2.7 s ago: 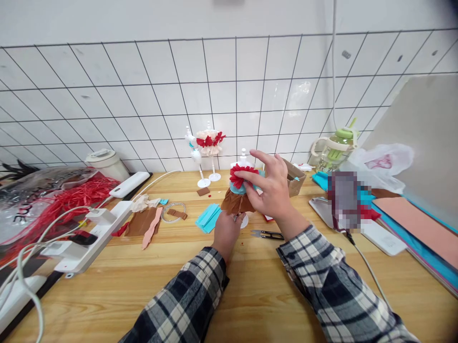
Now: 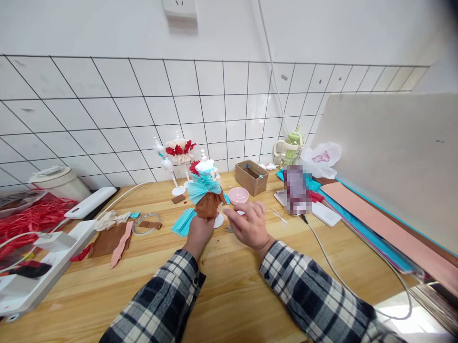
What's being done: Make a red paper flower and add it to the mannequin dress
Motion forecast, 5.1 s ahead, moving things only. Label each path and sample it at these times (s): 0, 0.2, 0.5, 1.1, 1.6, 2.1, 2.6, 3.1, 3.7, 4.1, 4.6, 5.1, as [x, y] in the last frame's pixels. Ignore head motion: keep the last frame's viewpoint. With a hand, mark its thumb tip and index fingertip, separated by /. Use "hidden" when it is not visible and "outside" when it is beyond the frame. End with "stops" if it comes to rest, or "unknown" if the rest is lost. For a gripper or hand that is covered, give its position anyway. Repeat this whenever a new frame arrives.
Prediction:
mini mannequin in blue and brown paper dress: [205, 189] [212, 190] [214, 193] [215, 192] [212, 192] [201, 184] [216, 201] [214, 167] [208, 159] [203, 162] [201, 157] [201, 157]
right hand: [232, 218]/[225, 211] [223, 217]/[213, 202] [224, 215]/[215, 201] [224, 214]/[212, 203] [227, 213]/[211, 205] [236, 208]/[229, 199] [221, 220]/[217, 223] [219, 185]/[217, 188] [208, 174]/[210, 180] [206, 178]/[208, 183] [213, 184]/[211, 182] [246, 236]/[235, 233]

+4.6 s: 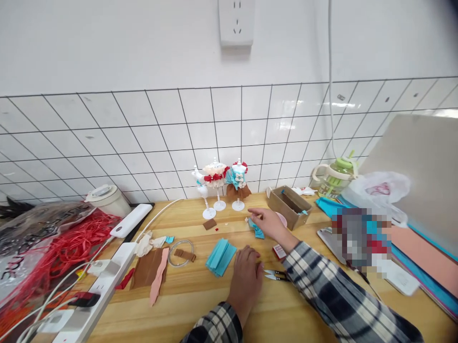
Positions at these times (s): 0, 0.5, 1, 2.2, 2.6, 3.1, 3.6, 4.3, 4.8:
bare white mini mannequin: [202, 191] [202, 191] [202, 188] hidden [248, 211] [259, 203] [265, 207] stops
narrow wavy pink paper strip: [159, 275] [159, 275] [159, 275] [159, 275] [159, 275] [159, 275] [159, 275] [164, 269] [142, 274]
small blue paper scrap: [256, 229] [256, 229] [256, 229] [242, 238] [240, 241] [238, 245] stops
left hand: [259, 266]/[262, 259] [246, 251]/[241, 239] [212, 205]/[203, 198] unknown
right hand: [253, 216]/[249, 212] [296, 289]/[281, 281] [295, 286]/[280, 277] [240, 266]/[231, 250] [278, 289]/[268, 280] [278, 275]/[269, 276] [279, 275]/[272, 278] [281, 281]/[273, 283] [281, 280]/[272, 281]

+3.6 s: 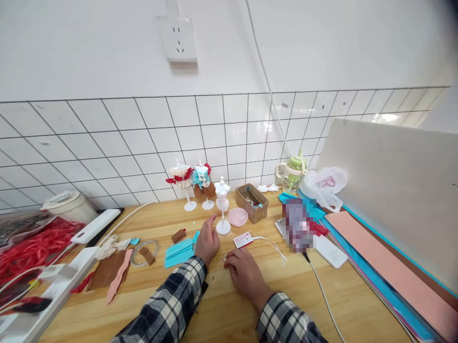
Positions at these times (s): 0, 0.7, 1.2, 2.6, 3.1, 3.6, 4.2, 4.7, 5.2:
long pink paper sheet: [381, 253] [381, 253] [381, 253] hidden [380, 251] [221, 321] [175, 333] [182, 324] [183, 296]
black thread snips: [231, 264] [231, 264] [231, 264] [231, 264] [231, 264] [231, 264] [231, 264] [234, 264] [247, 262]
narrow wavy pink paper strip: [119, 275] [122, 270] [95, 275] [118, 271] stops
wide brown paper piece: [105, 271] [112, 268] hidden [112, 263] stops
left hand: [215, 232]/[215, 217] [126, 274]/[120, 273] [100, 276]/[97, 273] [161, 296]/[168, 288] [200, 333]/[207, 282] [177, 341]/[173, 340] outside/[164, 277] [185, 319]/[193, 311] [188, 276]/[189, 280]

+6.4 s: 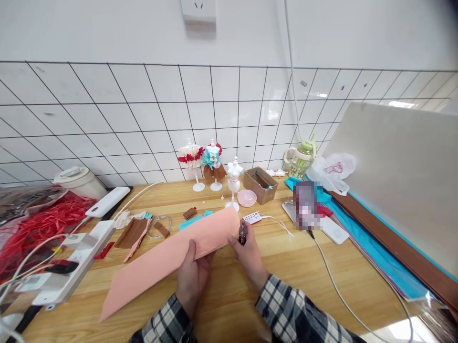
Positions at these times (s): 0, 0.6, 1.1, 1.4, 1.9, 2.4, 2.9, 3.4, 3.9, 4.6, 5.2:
long pink paper sheet: [172, 255] [164, 267] [183, 271] [188, 276] [204, 289] [200, 287] [189, 300] [192, 303] [192, 306] stops
black thread snips: [243, 232] [219, 257] [239, 261] [240, 257] [242, 250] [244, 244] [249, 255] [242, 281] [240, 282] [236, 279] [237, 277]
left hand: [192, 242]/[198, 229] [201, 242]/[206, 237] unknown
right hand: [229, 239]/[237, 225] [221, 249]/[214, 262] [236, 241]/[236, 242] [233, 244]/[230, 236] [233, 270]/[222, 257] [232, 246]/[234, 243] [248, 240]/[238, 253] [240, 268]/[237, 288] [238, 268]/[235, 288] [236, 271]/[235, 287] [237, 267]/[238, 284]

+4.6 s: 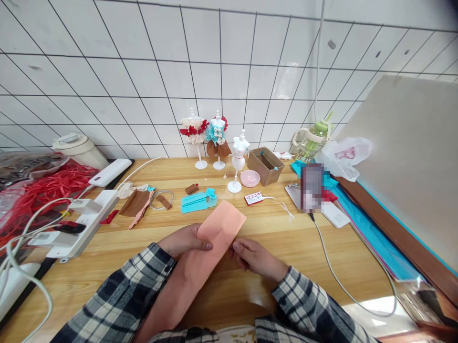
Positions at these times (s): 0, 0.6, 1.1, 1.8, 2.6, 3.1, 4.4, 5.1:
long pink paper sheet: [192, 270] [194, 268] [193, 271] [193, 273] [193, 277] stops
left hand: [213, 248]/[224, 239] [219, 241]/[224, 228] [219, 243]/[226, 228] [220, 247]/[227, 232] [221, 249]/[226, 234] [223, 249]/[228, 234] [226, 252]/[230, 235] [224, 248]/[228, 236]

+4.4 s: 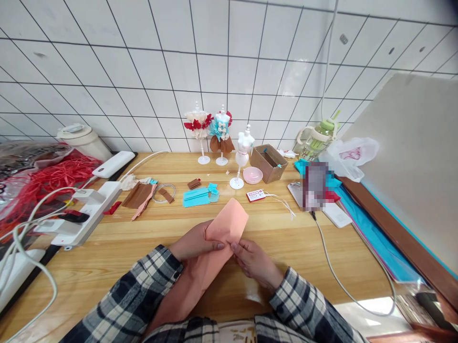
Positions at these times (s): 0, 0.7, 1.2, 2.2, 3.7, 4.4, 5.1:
long pink paper sheet: [198, 270] [197, 268] [198, 268] [197, 269] [206, 261] [204, 264] [202, 265]
left hand: [227, 246]/[231, 230] [225, 242]/[229, 231] [223, 242]/[228, 228] [223, 242]/[226, 227] [221, 239]/[224, 215] [219, 236]/[220, 211] [218, 235]/[219, 212]

